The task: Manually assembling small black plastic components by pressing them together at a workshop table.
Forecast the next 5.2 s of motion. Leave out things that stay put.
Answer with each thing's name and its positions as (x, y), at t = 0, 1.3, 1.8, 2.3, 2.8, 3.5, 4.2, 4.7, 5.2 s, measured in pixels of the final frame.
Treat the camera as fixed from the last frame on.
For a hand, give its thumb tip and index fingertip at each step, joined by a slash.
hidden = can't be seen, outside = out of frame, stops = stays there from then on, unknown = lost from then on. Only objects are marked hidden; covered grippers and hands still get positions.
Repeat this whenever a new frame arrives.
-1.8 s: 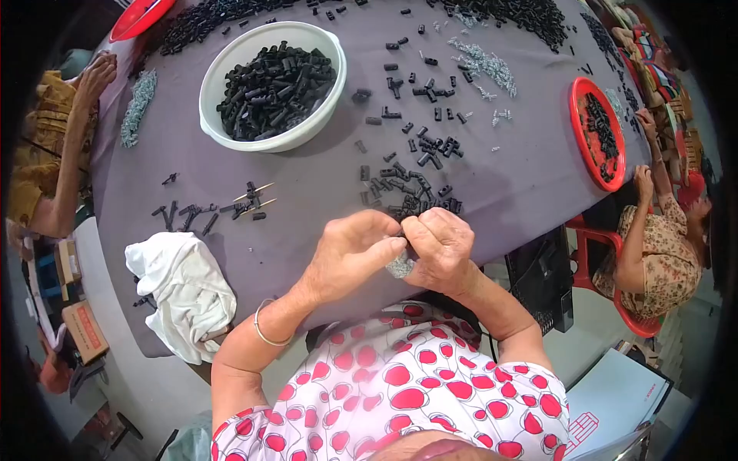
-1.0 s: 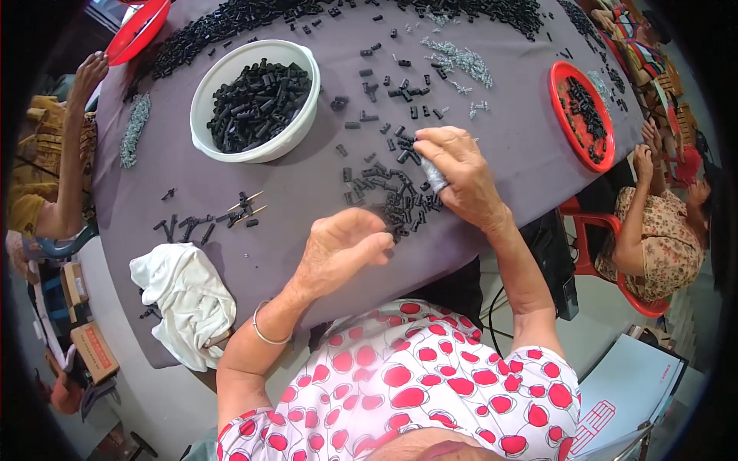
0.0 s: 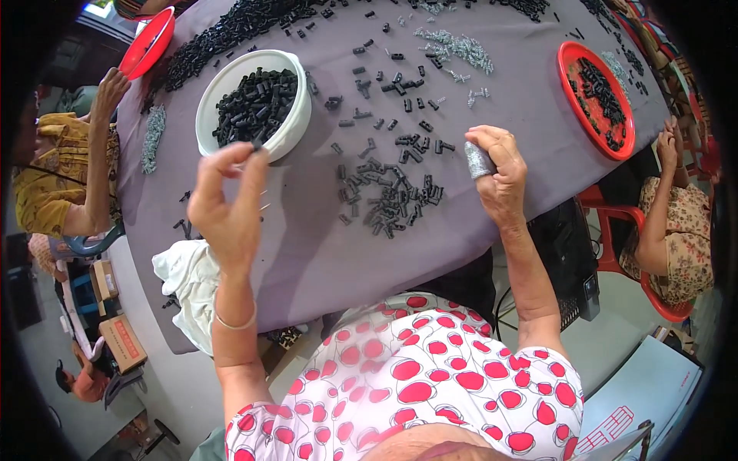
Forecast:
small black plastic insert: (447, 146) (447, 146) (447, 146) (447, 146) (447, 146) (447, 146) (448, 152) (443, 149) (426, 186)
left hand: (258, 158)/(248, 149) (401, 225)/(407, 221) (379, 232)/(385, 224) (378, 237)/(382, 221) (380, 221)/(390, 212) (384, 228)/(393, 217) (383, 238)/(396, 236) (385, 239)/(398, 236) (379, 233)/(392, 229)
right hand: (476, 156)/(470, 134) (408, 239)/(409, 214) (479, 150)/(475, 138) (491, 136)/(484, 123) (485, 136)/(481, 127) (424, 235)/(405, 216) (469, 166)/(460, 148) (463, 160)/(450, 143) (441, 194)/(436, 177)

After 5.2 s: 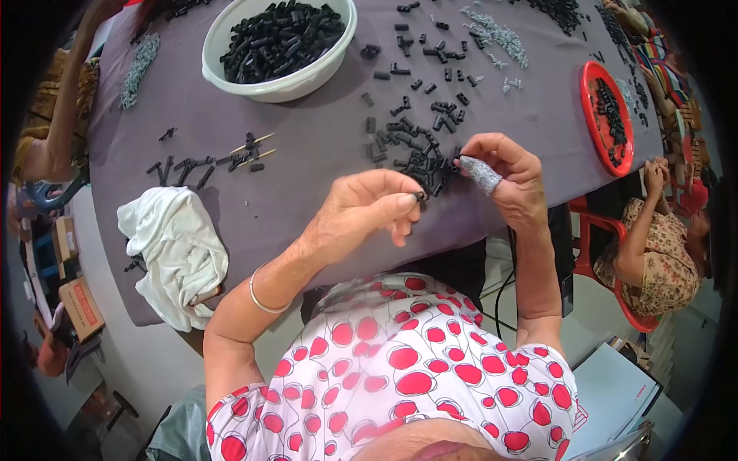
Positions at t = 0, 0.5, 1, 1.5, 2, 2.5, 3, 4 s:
black plastic tube: (419, 196) (418, 188) (417, 188) (411, 182) (407, 167) (407, 169) (407, 175) (410, 179)
small black plastic insert: (458, 159) (429, 188) (426, 187) (416, 181) (415, 166) (412, 166) hidden hidden
left hand: (405, 198)/(416, 197) (407, 190)/(418, 184) (408, 194)/(414, 183) (403, 192)/(405, 179) (394, 174)/(401, 166) (385, 169)/(407, 167) (394, 180)/(409, 180) (393, 173)/(407, 178)
right hand: (467, 170)/(466, 152) (453, 203)/(448, 182) (452, 203)/(441, 182) (450, 197)/(435, 178) (428, 191)/(421, 163) (418, 196)/(415, 151) (402, 201)/(406, 162) (409, 190)/(425, 158)

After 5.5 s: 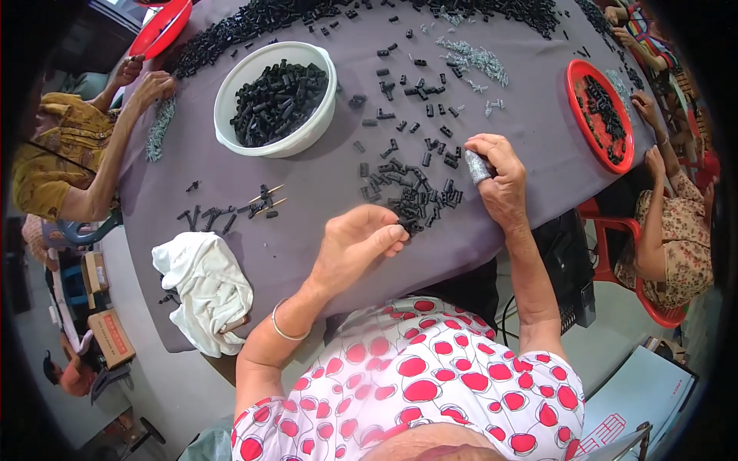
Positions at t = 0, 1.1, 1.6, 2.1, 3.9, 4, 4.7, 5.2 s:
left hand: (394, 232)/(398, 226) (323, 260)/(324, 251) (400, 447)/(437, 444) (391, 337)/(450, 350) (420, 213)/(421, 216) (419, 213)/(420, 216) (381, 195)/(401, 189) (401, 222)/(404, 200)
right hand: (479, 167)/(471, 144) (480, 189)/(485, 166) (445, 243)/(447, 219) (436, 233)/(433, 207) (437, 221)/(434, 208) (436, 222)/(432, 208) (419, 202)/(411, 183) (418, 212)/(412, 192)

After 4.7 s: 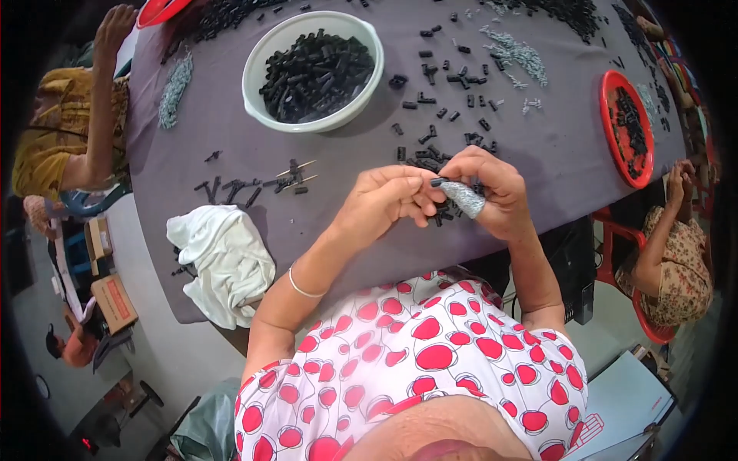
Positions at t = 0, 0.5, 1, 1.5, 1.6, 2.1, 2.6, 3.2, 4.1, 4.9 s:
black plastic tube: (437, 182) (440, 191) (435, 201) (431, 210) (434, 211) (427, 203) (439, 196) (449, 201) (444, 226) (445, 226)
left hand: (414, 184)/(434, 179) (433, 213)/(436, 191) (423, 208)/(425, 201) (423, 213)/(426, 208) (423, 214)/(428, 209) (424, 211)/(425, 201) (435, 203)/(434, 194) (439, 201)/(444, 195) (436, 228)/(440, 226) (436, 228)/(440, 226)
right hand: (450, 195)/(446, 176) (448, 204)/(445, 185) (452, 214)/(441, 206) (510, 138)/(505, 119) (516, 117)/(509, 99) (507, 109)/(497, 97) (481, 196)/(475, 183) (471, 199)/(470, 181) (514, 164)/(503, 141) (504, 158)/(490, 144)

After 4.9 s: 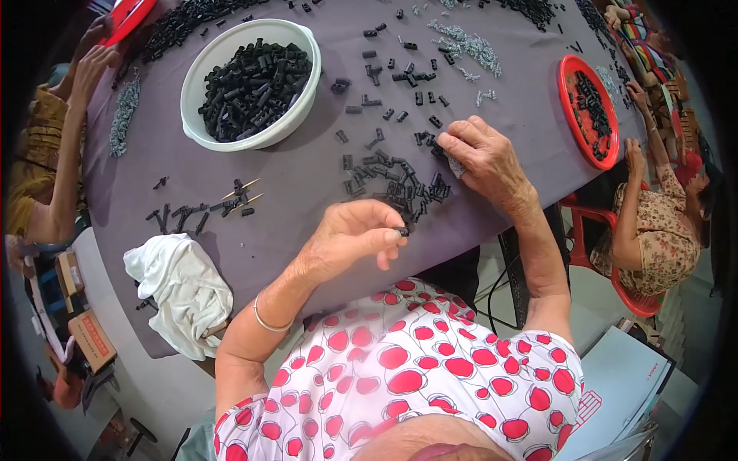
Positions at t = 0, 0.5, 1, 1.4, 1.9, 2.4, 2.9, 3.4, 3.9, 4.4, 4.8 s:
black plastic tube: (402, 232) (399, 215) (393, 198) (391, 199) (389, 196) (380, 193) (388, 193) (386, 193) (385, 193) (399, 194) (402, 205)
small black plastic insert: hidden (460, 132) (408, 192) (401, 196) (399, 194) (388, 191) (392, 191) hidden hidden hidden hidden
left hand: (394, 236)/(398, 232) (391, 219)/(397, 213) (387, 206)/(390, 196) (386, 207)/(388, 196) (386, 204)/(386, 196) (379, 200)/(384, 195) (374, 196)/(389, 194) (374, 200)/(384, 199) (378, 200)/(384, 199) (384, 198)/(390, 196) (390, 202)/(393, 202)
right hand: (461, 154)/(445, 141) (465, 144)/(459, 124) (423, 198)/(422, 175) (415, 205)/(413, 184) (412, 203)/(409, 186) (400, 202)/(397, 186) (392, 211)/(393, 180) (378, 209)/(380, 186) (389, 212)/(385, 181) (394, 203)/(407, 183) (395, 219)/(410, 204)

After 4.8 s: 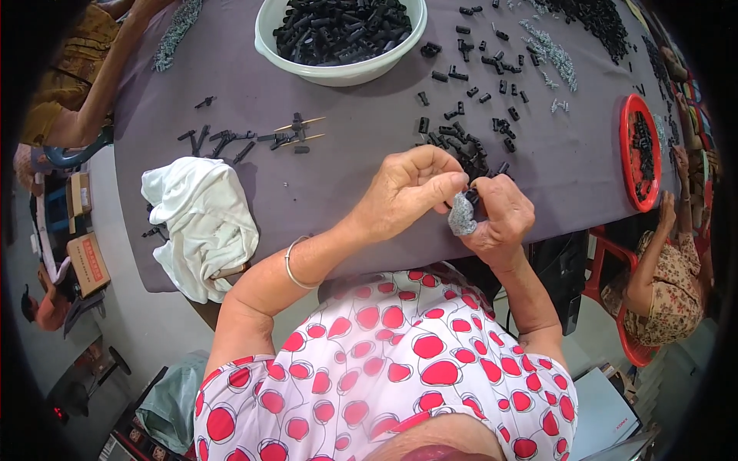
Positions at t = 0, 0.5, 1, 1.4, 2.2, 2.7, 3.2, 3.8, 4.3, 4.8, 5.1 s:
black plastic tube: (468, 184) (459, 194) (387, 85) hidden hidden hidden hidden hidden hidden hidden hidden
small black plastic insert: hidden hidden (494, 124) (501, 135) (480, 156) hidden hidden hidden hidden hidden hidden
small black plastic insert: (524, 97) (524, 97) (524, 97) (524, 97) (524, 97) (524, 97) (524, 97) (524, 97) (533, 120) hidden hidden
left hand: (461, 177)/(459, 179) (454, 192)/(452, 186) (387, 99)/(377, 83) (356, 35)/(345, 26) (462, 157)/(465, 154) (441, 155)/(445, 155) (434, 169)/(440, 161) (435, 176)/(438, 167) (440, 173)/(443, 162) (432, 182)/(435, 172) (434, 179)/(438, 171)
right hand: (455, 197)/(475, 186) (497, 185)/(500, 154) (509, 135)/(510, 115) (510, 151)/(511, 134) (483, 177)/(493, 157) (530, 165)/(533, 144) (518, 150)/(508, 131) (532, 127)/(530, 106) (528, 136)/(530, 124) (546, 147)/(548, 133) (548, 115)/(553, 105)

